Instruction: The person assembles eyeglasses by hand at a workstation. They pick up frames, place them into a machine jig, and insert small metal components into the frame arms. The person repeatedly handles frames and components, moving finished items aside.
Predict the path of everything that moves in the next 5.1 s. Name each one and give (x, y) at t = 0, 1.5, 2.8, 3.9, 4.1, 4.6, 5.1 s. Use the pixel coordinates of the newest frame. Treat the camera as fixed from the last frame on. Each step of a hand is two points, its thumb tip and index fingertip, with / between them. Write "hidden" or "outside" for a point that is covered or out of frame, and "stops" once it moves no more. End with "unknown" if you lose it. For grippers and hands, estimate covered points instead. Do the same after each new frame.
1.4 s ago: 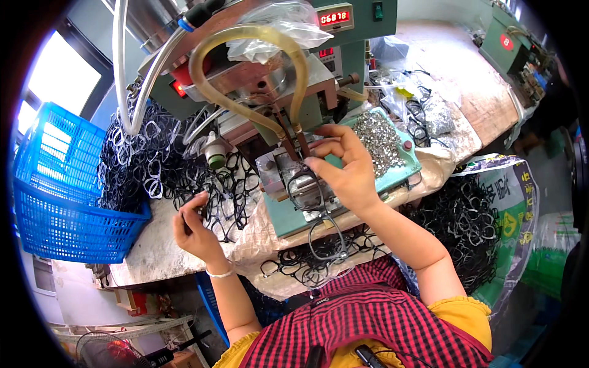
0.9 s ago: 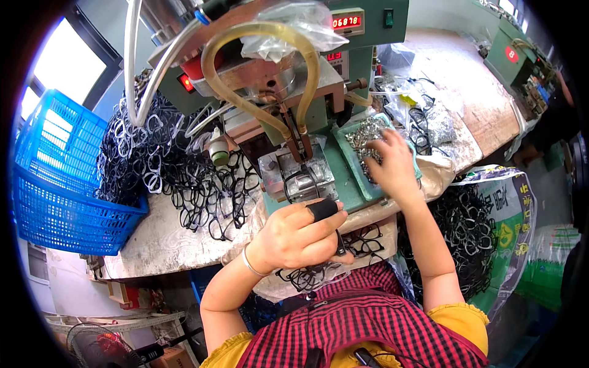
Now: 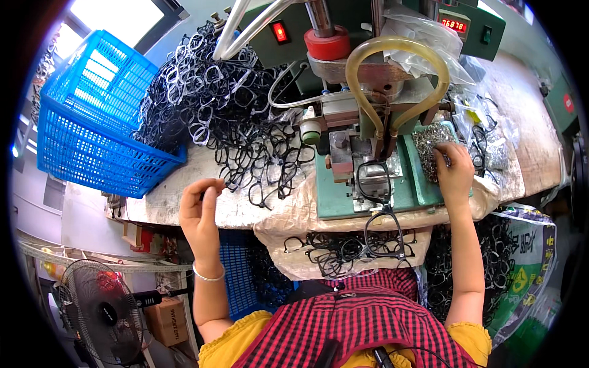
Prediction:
black eyeglass frame: hidden (309, 212) (384, 201) hidden hidden hidden hidden
black eyeglass frame: hidden hidden hidden (270, 130) (310, 204) (384, 209) (381, 208)
left hand: (214, 189)/(219, 181) (351, 197)/(354, 189) (325, 156)/(303, 127) (285, 142)/(292, 127) (337, 190)/(343, 185) (386, 214)/(395, 206) (317, 198)/(301, 180)
right hand: (439, 153)/(441, 148) (396, 173)/(403, 136) (423, 145)/(423, 138) (384, 159)/(396, 126) (398, 172)/(404, 141) (439, 159)/(442, 155) (455, 166)/(455, 161)

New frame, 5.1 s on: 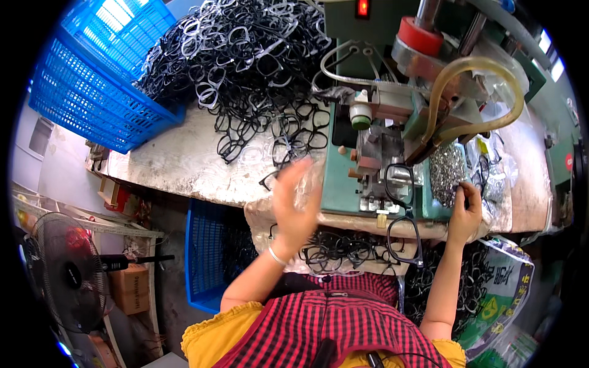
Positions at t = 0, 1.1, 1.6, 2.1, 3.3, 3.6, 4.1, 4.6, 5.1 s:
clear eyeglass frame: hidden (266, 152) (259, 162) (396, 207) (394, 210) (394, 210) hidden hidden hidden
black eyeglass frame: hidden hidden hidden hidden hidden (259, 153) (295, 118) (397, 212) (401, 211)
left hand: (326, 189)/(316, 166) (270, 158)/(268, 153) (263, 147)/(266, 137) (409, 191)/(416, 214) (273, 139)/(270, 135) (263, 138)/(259, 143) (299, 134)/(309, 118) (390, 226)/(401, 217) (355, 243)/(362, 232)
right hand: (459, 187)/(460, 182) (414, 160)/(426, 144) (410, 173)/(426, 141) (446, 175)/(449, 172) (461, 209)/(464, 203) (445, 186)/(447, 179) (411, 160)/(427, 134) (439, 181)/(447, 169) (464, 186)/(463, 177)

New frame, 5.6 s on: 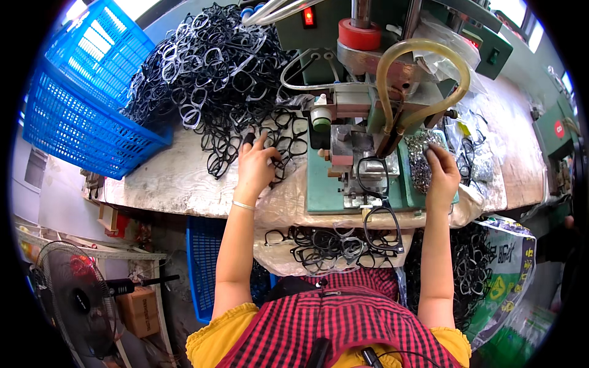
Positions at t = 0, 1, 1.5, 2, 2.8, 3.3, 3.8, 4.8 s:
black eyeglass frame: hidden (266, 165) (376, 206) (376, 205) (376, 204) (376, 204) hidden hidden
black eyeglass frame: hidden hidden hidden hidden hidden (260, 150) (292, 159) (373, 204)
left hand: (271, 164)/(276, 157) (244, 154)/(275, 152) (381, 183)/(387, 204) (374, 184)/(387, 208) (265, 138)/(252, 135) (266, 156)/(269, 150) (274, 154)/(288, 133) (368, 207)/(394, 198)
right hand: (430, 153)/(430, 146) (385, 154)/(400, 136) (416, 162)/(420, 150) (418, 159)/(420, 152) (438, 177)/(439, 170) (394, 156)/(401, 142) (383, 171)/(399, 136) (437, 159)/(440, 158)

